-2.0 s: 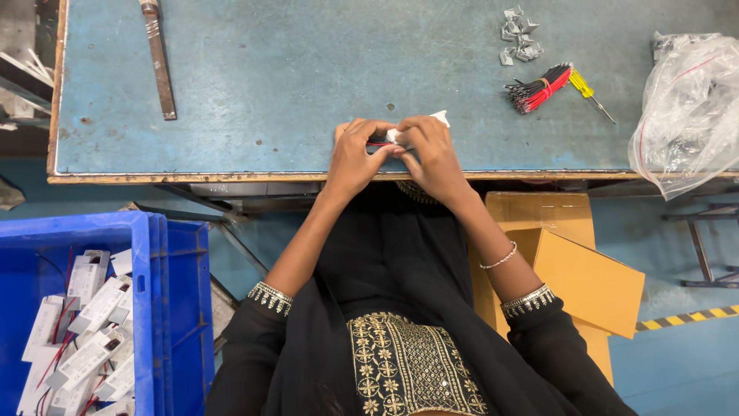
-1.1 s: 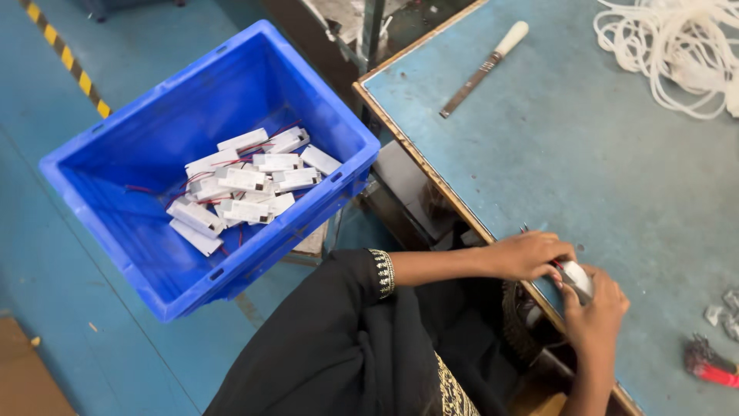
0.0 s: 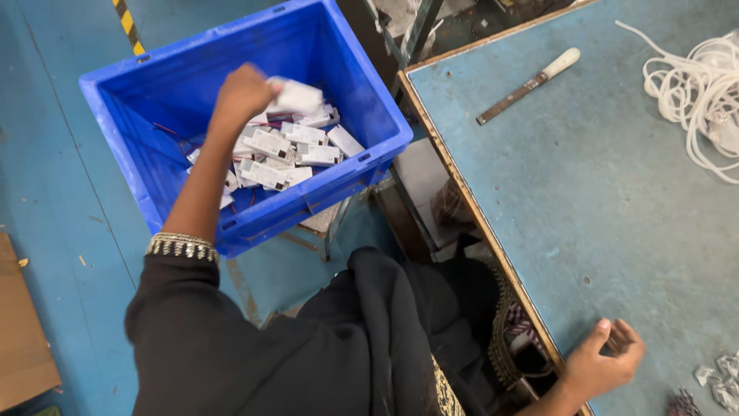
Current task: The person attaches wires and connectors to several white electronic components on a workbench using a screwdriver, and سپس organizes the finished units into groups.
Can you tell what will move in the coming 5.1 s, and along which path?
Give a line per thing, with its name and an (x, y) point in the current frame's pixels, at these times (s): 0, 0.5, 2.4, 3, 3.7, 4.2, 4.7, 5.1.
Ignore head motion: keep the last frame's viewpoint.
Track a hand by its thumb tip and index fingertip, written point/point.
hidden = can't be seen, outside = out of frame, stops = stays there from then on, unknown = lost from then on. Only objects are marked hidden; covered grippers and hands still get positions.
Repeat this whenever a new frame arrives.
white driver module: hidden hidden outside (637, 292) (618, 320) (608, 321) (610, 324) (598, 316)
white driver module: hidden hidden hidden (662, 299) (631, 310) (625, 315) stops
white driver module: hidden hidden hidden (677, 279) (649, 290) (644, 297) (639, 297) (637, 292)
white driver module: hidden hidden hidden (676, 261) (652, 268) (653, 276) stops
white driver module: hidden hidden hidden (712, 254) (669, 258) stops
white driver module: hidden hidden hidden (727, 241) (687, 244) stops
left hand: (281, 92)/(265, 93) (408, 98)/(408, 90) (680, 218)/(681, 219) (686, 261)/(711, 234) (583, 339)/(655, 291) (586, 342)/(655, 293) (580, 340)/(647, 295) (598, 346)/(661, 298)
right hand: (603, 324)/(614, 326) (599, 307)/(603, 307) outside (715, 244)/outside (698, 334)/(697, 323) (662, 362)/(664, 353) (656, 358)/(660, 352) (654, 356)/(659, 351)

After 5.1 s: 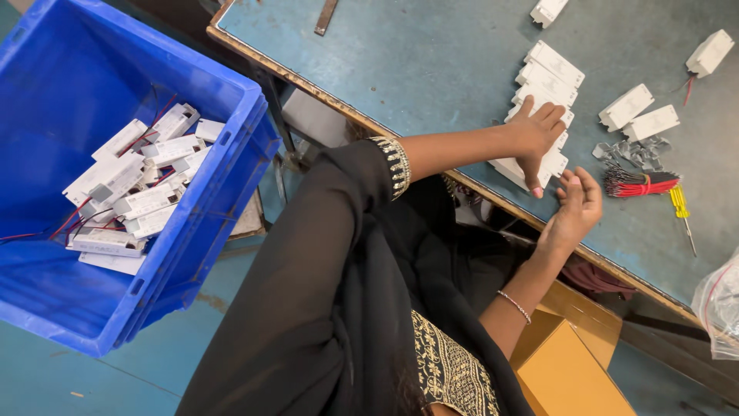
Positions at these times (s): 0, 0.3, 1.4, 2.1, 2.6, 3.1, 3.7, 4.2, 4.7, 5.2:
white driver module: (518, 172) (511, 178) (498, 121) (529, 133) (522, 123) (535, 121) stops
white driver module: (540, 156) (537, 162) (530, 112) (528, 161) (524, 154) (550, 153) stops
white driver module: (537, 131) (532, 135) (555, 136) (520, 187) (511, 172) (536, 171) stops
white driver module: (544, 107) (544, 107) (544, 107) (544, 107) (544, 107) (559, 110) (598, 55) (596, 56) stops
white driver module: (547, 86) (547, 86) (547, 86) (547, 86) (547, 86) (566, 85) (571, 82) (569, 77) stops
white driver module: (554, 64) (554, 64) (554, 64) (554, 64) (554, 64) (573, 64) (553, 108) (558, 100) (544, 94) (544, 94)
white driver module: (548, 10) (548, 10) (548, 10) (548, 10) (548, 10) (548, 10) (548, 10) (548, 10) (567, 7) (552, 52)
white driver module: (626, 106) (626, 106) (626, 106) (626, 106) (626, 106) (626, 106) (626, 106) (626, 106) (628, 121) (676, 81)
white driver module: (651, 122) (651, 122) (651, 122) (651, 122) (651, 122) (651, 122) (651, 122) (651, 122) (652, 150) (654, 186)
left hand: (532, 197)/(558, 123) (523, 203)/(555, 129) (485, 97)/(542, 98) (550, 111)/(535, 170) (518, 114)/(503, 93) (555, 127)/(604, 69) (606, 26)/(585, 75) (573, 24)/(550, 24) (573, 20)/(556, 1) (556, 32)/(555, 59)
right hand: (576, 177)/(579, 169) (576, 177)/(578, 169) (586, 158)/(591, 136) (503, 217)/(560, 140) (489, 183)/(523, 135) (577, 171)/(583, 153) (537, 125)/(595, 45) (537, 121)/(554, 45) (622, 91)/(688, 107) (697, 67)/(690, 58)

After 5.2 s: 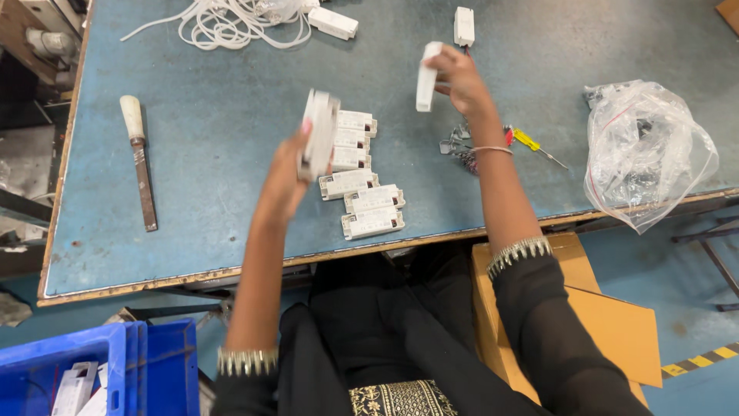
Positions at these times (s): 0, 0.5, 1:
white driver module: (319, 134) (382, 260) (356, 241)
white driver module: (428, 76) (464, 196) (415, 237)
white driver module: (476, 174) (486, 211) (438, 237)
left hand: (303, 127)/(327, 134) (379, 241)/(392, 242) (341, 213)/(366, 209)
right hand: (430, 61)/(428, 51) (512, 214)/(488, 161) (451, 234)/(432, 209)

